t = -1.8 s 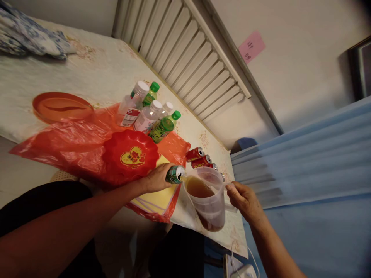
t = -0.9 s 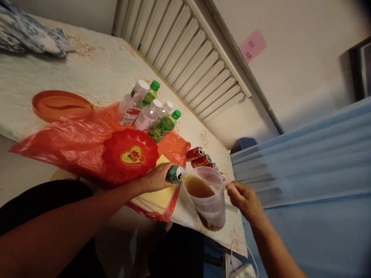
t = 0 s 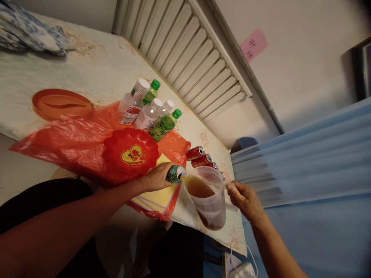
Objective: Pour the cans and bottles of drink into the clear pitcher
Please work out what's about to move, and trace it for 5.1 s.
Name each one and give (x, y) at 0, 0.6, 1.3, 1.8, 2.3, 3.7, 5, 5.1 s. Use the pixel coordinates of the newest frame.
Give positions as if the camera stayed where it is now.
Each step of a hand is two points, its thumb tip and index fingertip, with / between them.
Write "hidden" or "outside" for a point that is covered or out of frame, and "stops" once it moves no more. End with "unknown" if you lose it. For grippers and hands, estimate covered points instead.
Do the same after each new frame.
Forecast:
clear plastic pitcher: (207, 198) (207, 197) (206, 198) (206, 198) (204, 197) (208, 165) (151, 133) (153, 133)
green drink can: (175, 174) (175, 174) (175, 175) (175, 175) (175, 175) (175, 176) (165, 190) (166, 189)
left hand: (173, 182)/(177, 168) (171, 182)/(176, 168) (171, 182)/(176, 168) (170, 182)/(176, 168) (169, 183)/(176, 168) (168, 187)/(176, 169) (157, 206)/(168, 180) (157, 204)/(169, 179)
right hand: (226, 184)/(233, 197) (225, 184)/(232, 197) (225, 184)/(232, 197) (224, 185)/(231, 197) (224, 185)/(229, 198) (241, 164)/(241, 181) (182, 138)/(178, 146) (187, 142)/(180, 144)

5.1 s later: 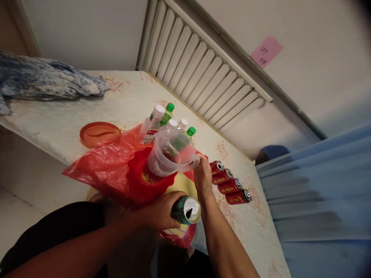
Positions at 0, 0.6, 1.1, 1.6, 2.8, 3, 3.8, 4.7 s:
green drink can: (185, 210) (178, 203) (156, 145) (159, 124) (165, 128) (166, 128) (165, 125) (173, 121)
left hand: (177, 227)/(188, 199) (178, 223)/(180, 187) (165, 168)/(154, 135) (160, 142)/(155, 116) (160, 135)/(168, 119) (159, 135)/(170, 120) (162, 134)/(168, 119) (173, 140)/(171, 114)
right hand: (205, 160)/(197, 161) (199, 205)/(195, 203) (197, 205)/(194, 205) stops

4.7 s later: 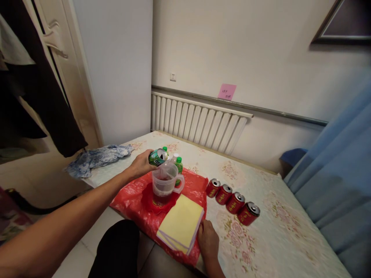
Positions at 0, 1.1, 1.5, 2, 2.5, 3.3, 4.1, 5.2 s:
green drink can: (157, 158) (160, 160) (160, 161) (161, 161) (160, 161) (161, 162) (195, 195) (203, 214)
left hand: (157, 167)/(157, 154) (163, 168)/(160, 157) (164, 168)/(160, 158) (165, 169)/(161, 158) (164, 169)/(160, 159) (165, 169)/(161, 159) (199, 204)/(195, 186) (205, 226)/(203, 207)
right hand: (203, 225)/(200, 226) (203, 224)/(200, 226) (204, 225)/(200, 226) (204, 225)/(200, 226) (204, 225)/(200, 226) (204, 225)/(200, 225) (205, 223)/(202, 225) (203, 231)/(211, 215)

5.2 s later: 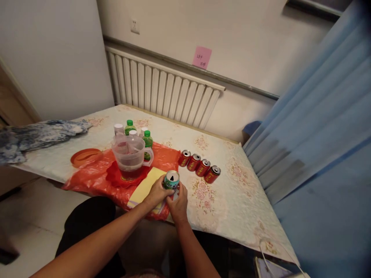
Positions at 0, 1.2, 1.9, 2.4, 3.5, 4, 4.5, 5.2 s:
green drink can: (171, 182) (211, 194) (223, 183) stops
left hand: (172, 191)/(171, 176) (165, 181)/(165, 182) stops
right hand: (171, 195)/(178, 182) (204, 197)/(212, 193) (217, 184)/(223, 182) (217, 183)/(223, 180) stops

